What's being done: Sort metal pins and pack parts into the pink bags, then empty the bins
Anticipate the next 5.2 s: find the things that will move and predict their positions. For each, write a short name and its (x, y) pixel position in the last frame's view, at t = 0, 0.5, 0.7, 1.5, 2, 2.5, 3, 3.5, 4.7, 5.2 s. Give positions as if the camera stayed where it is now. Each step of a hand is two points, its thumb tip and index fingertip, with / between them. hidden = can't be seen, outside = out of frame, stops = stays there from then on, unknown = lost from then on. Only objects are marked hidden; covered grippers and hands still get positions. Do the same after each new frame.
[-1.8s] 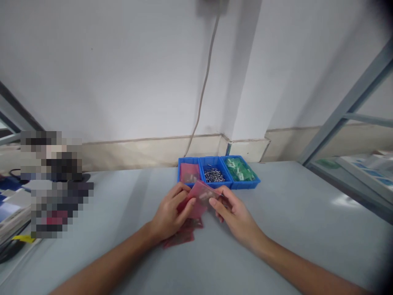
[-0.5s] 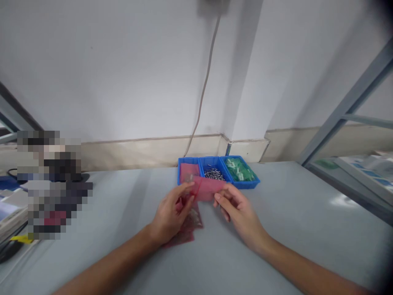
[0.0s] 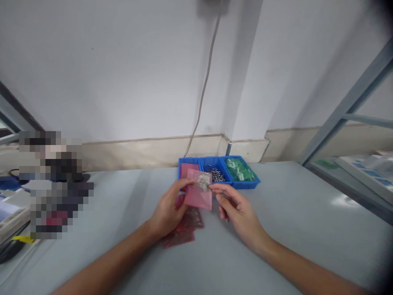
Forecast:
pink bag of parts: (199, 189) (189, 173) stops
pink bag of parts: (192, 216) (192, 216) (192, 216) (192, 216) (192, 216) (192, 212) (197, 209) (204, 204) (200, 202) (200, 204)
left hand: (186, 198)/(194, 183) (192, 190)/(188, 169) (189, 188)/(191, 170) (191, 193)/(196, 182) (188, 193)/(198, 182) (184, 192)/(195, 181) (183, 190)/(194, 179) (185, 192)/(196, 184) (191, 199)/(199, 189) (188, 199)/(199, 191)
right hand: (217, 193)/(211, 188) (216, 193)/(211, 191) (216, 193)/(212, 192) (215, 194)/(212, 194) (210, 202)/(205, 202) (205, 206)/(200, 207) (207, 201)/(199, 206) (217, 192)/(211, 202) (216, 194)/(208, 200) (218, 194)/(207, 201)

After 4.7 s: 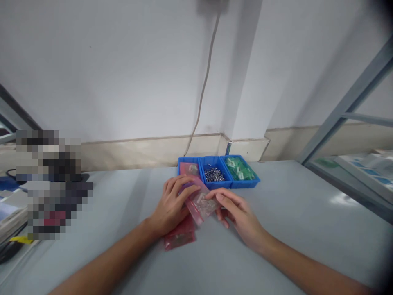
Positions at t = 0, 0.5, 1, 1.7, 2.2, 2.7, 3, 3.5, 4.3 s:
pink bag of parts: (200, 202) (200, 203) (202, 201) (205, 197) (205, 196) (206, 195) (205, 197) (207, 198) (208, 205)
left hand: (191, 198)/(199, 189) (188, 198)/(199, 190) (191, 200)/(199, 197) (198, 210)/(193, 210) (200, 217)/(203, 203) (188, 205)/(204, 199) (189, 207)/(205, 199) (190, 207)/(205, 201) (194, 209)/(205, 202)

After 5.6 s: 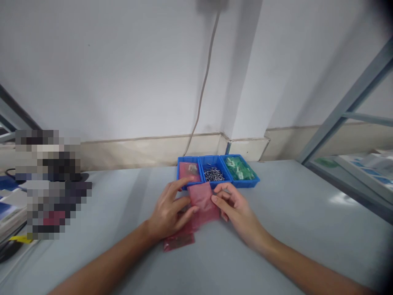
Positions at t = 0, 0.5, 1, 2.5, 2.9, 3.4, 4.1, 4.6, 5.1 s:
pink bag of parts: (203, 203) (207, 187) (205, 195) (206, 200) (211, 205) (208, 191) (204, 200) stops
left hand: (193, 205)/(192, 207) (187, 203)/(201, 196) (185, 201)/(200, 193) (195, 205)/(196, 202) (194, 210)/(199, 210) (186, 203)/(204, 196) (186, 200)/(200, 199) (186, 201)/(198, 199) (192, 203)/(197, 204)
right hand: (213, 194)/(215, 195) (217, 190)/(214, 199) (213, 192)/(214, 192) (214, 193)/(217, 192) (216, 191)/(216, 198) (215, 190)/(216, 195) (213, 195)/(214, 202) (214, 195)/(208, 198) (209, 200)/(208, 201)

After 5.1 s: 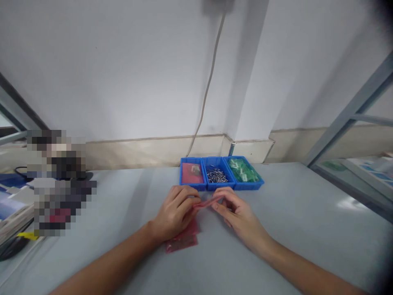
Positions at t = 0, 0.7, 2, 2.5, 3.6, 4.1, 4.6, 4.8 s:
pink bag of parts: (207, 203) (210, 205) (209, 194) (208, 205) stops
left hand: (195, 204)/(200, 205) (199, 211)/(198, 209) (191, 206)/(205, 198) (190, 203)/(204, 203) (196, 206)/(201, 206) (199, 209)/(202, 203) (206, 229)/(203, 207) (207, 233)/(200, 213)
right hand: (212, 202)/(211, 202) (215, 197)/(214, 196) (218, 193)/(219, 202) (213, 199)/(215, 207) (205, 215)/(206, 211) (211, 203)/(208, 209) (213, 198)/(216, 194) (212, 199)/(216, 193)

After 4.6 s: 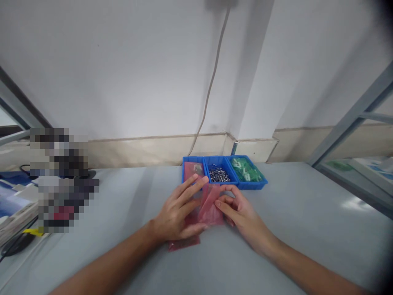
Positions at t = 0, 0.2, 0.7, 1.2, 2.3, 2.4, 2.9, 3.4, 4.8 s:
left hand: (209, 229)/(205, 206) (210, 232)/(202, 212) (204, 231)/(201, 211) (200, 209)/(208, 205) (200, 208)/(208, 203) (199, 207)/(207, 203) (201, 208)/(206, 207) (203, 207)/(200, 210) (193, 197)/(203, 194)
right hand: (215, 197)/(218, 193) (215, 199)/(218, 192) (216, 201)/(218, 192) (219, 196)/(218, 203) (215, 206)/(213, 203) (215, 205)/(214, 204) (214, 204)/(214, 208) (217, 199)/(217, 204) (215, 199)/(217, 210)

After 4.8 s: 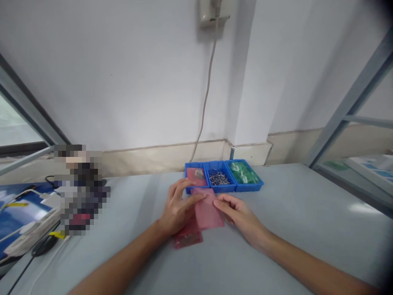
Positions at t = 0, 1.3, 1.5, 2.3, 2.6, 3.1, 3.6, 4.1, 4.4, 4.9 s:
pink bag of parts: (208, 209) (182, 171) (189, 173) (194, 176) (197, 178) stops
pink bag of parts: (190, 225) (190, 225) (190, 225) (190, 225) (190, 225) (190, 225) (191, 225) (192, 225) (200, 218) (212, 209)
left hand: (195, 199)/(204, 196) (184, 181)/(184, 173) (186, 179)/(189, 173) (195, 179)/(196, 171) (200, 187)/(199, 176) (198, 192)/(199, 176) (188, 244)/(189, 204) (197, 233)/(198, 215) (200, 213)/(202, 213) (207, 204)/(206, 206)
right hand: (214, 199)/(217, 210) (229, 190)/(225, 181) (228, 191)/(226, 184) (220, 204)/(219, 194) (219, 200)/(217, 199) (206, 204)/(207, 208) (204, 246)/(195, 210) (202, 225)/(205, 226) (209, 210)/(204, 213) (214, 201)/(213, 203)

